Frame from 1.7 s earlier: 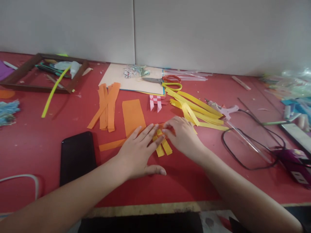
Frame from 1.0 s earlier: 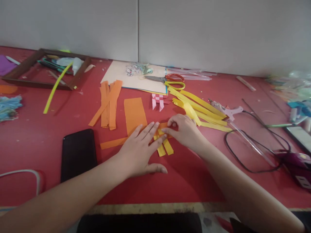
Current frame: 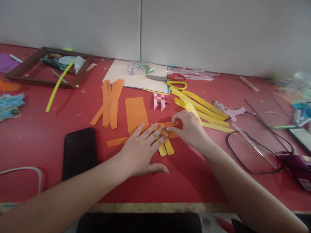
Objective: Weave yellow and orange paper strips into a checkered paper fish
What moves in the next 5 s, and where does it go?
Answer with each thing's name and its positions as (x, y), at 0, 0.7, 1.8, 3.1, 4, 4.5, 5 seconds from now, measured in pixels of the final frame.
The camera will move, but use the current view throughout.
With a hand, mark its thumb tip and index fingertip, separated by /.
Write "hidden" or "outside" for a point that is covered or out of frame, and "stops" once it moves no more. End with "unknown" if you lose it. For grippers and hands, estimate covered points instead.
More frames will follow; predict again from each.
long orange paper strip: (125, 140) (126, 138) (126, 138) (154, 132) stops
right hand: (168, 126)/(174, 125) (176, 124)/(181, 122) (172, 129)/(170, 129) (167, 133)/(162, 132) stops

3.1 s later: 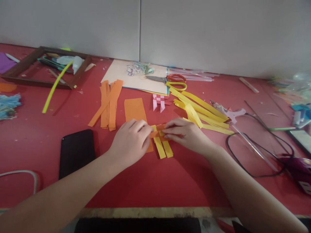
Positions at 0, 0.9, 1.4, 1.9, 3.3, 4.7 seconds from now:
long orange paper strip: (153, 134) (154, 134) (153, 134) (154, 135) (154, 133) (152, 126)
left hand: (147, 135)/(150, 133) (143, 136)/(150, 134) (146, 136)/(146, 135) (146, 132)/(147, 134) (155, 125)/(153, 128) (154, 132)/(141, 140)
right hand: (166, 135)/(162, 134) (166, 135)/(162, 134) (166, 134)/(161, 134) (166, 134)/(162, 134) (165, 136)/(159, 130) (161, 138)/(157, 129)

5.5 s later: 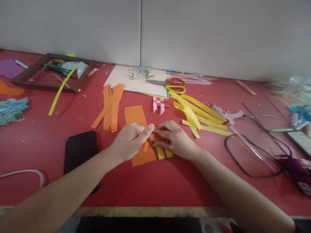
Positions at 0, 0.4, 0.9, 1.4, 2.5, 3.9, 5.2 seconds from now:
long orange paper strip: (146, 144) (145, 142) (145, 137) (109, 133) stops
yellow and orange paper weave: (162, 149) (162, 148) (162, 147) (162, 140) stops
left hand: (155, 124)/(146, 149) (152, 122)/(148, 143) (149, 124)/(139, 143) (118, 121)/(114, 122) (160, 155)/(159, 144) (168, 175)/(166, 139) (166, 174)/(164, 139)
right hand: (154, 143)/(151, 133) (155, 143)/(150, 131) (156, 143)/(152, 131) (166, 131)/(163, 127) (168, 144)/(165, 137) (172, 134)/(164, 130) (191, 115)/(192, 116)

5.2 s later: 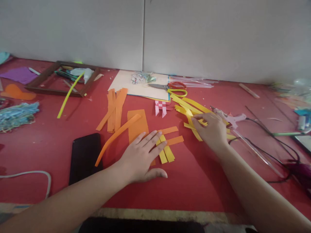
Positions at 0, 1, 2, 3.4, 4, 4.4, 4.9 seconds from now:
long orange paper strip: (116, 135) (116, 135) (116, 135) (116, 135) (116, 135) (116, 135) (131, 117)
yellow paper strip: (195, 118) (218, 110) (198, 123) (195, 127) (200, 132) stops
left hand: (168, 177)/(166, 142) (168, 168)/(165, 138) (146, 129)/(150, 128) (174, 187)/(169, 144) (173, 198)/(169, 149) (175, 194)/(170, 149) (147, 142)/(141, 129)
right hand: (193, 118)/(194, 119) (221, 114)/(223, 112) (204, 119)/(200, 124) (186, 127)/(182, 122) (170, 143)/(164, 144) (170, 143)/(164, 143) (171, 139)/(165, 140)

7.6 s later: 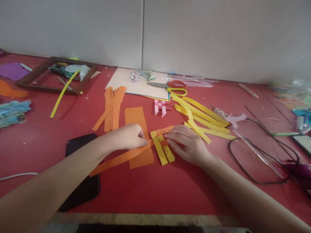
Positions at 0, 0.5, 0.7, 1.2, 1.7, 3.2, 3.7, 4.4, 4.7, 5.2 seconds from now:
long orange paper strip: (121, 159) (124, 158) (125, 158) (126, 162) (128, 172) (130, 183) stops
yellow and orange paper weave: (163, 144) (163, 144) (163, 143) (163, 144) (162, 141) (157, 134) (157, 133) (159, 138) (161, 140) (163, 138)
orange paper rectangle: (137, 122) (137, 122) (137, 122) (137, 122) (137, 122) (129, 130) (127, 120) stops
left hand: (144, 143)/(135, 143) (147, 143)/(137, 145) (149, 143)/(138, 146) (152, 142)/(146, 142) (152, 142)/(146, 142) (133, 129)/(142, 120) (149, 145)/(151, 143) (151, 150)/(152, 142) (150, 151)/(153, 142) (153, 154)/(152, 142)
right hand: (171, 140)/(164, 139) (170, 140)/(165, 139) (169, 141)/(164, 140) (162, 149)/(160, 133) (162, 154)/(153, 133) (155, 149)/(151, 133) (161, 149)/(153, 136) (160, 129)/(150, 126) (152, 135)/(151, 133) (153, 130)/(160, 128)

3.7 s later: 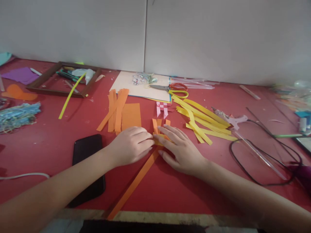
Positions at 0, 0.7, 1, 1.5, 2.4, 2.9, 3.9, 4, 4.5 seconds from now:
yellow and orange paper weave: (159, 134) (161, 139) (163, 141) (165, 139) (162, 138) stops
left hand: (151, 145)/(153, 144) (153, 150)/(154, 143) (153, 151)/(155, 142) (155, 154)/(154, 143) (157, 158)/(156, 144) (158, 159)/(155, 148) stops
right hand: (163, 150)/(155, 137) (163, 131)/(153, 127) (154, 136)/(154, 134) (155, 131)/(162, 129) (169, 148)/(163, 138) (161, 126)/(157, 123) (161, 128)/(155, 125) (163, 129)/(157, 126) (168, 147)/(161, 132)

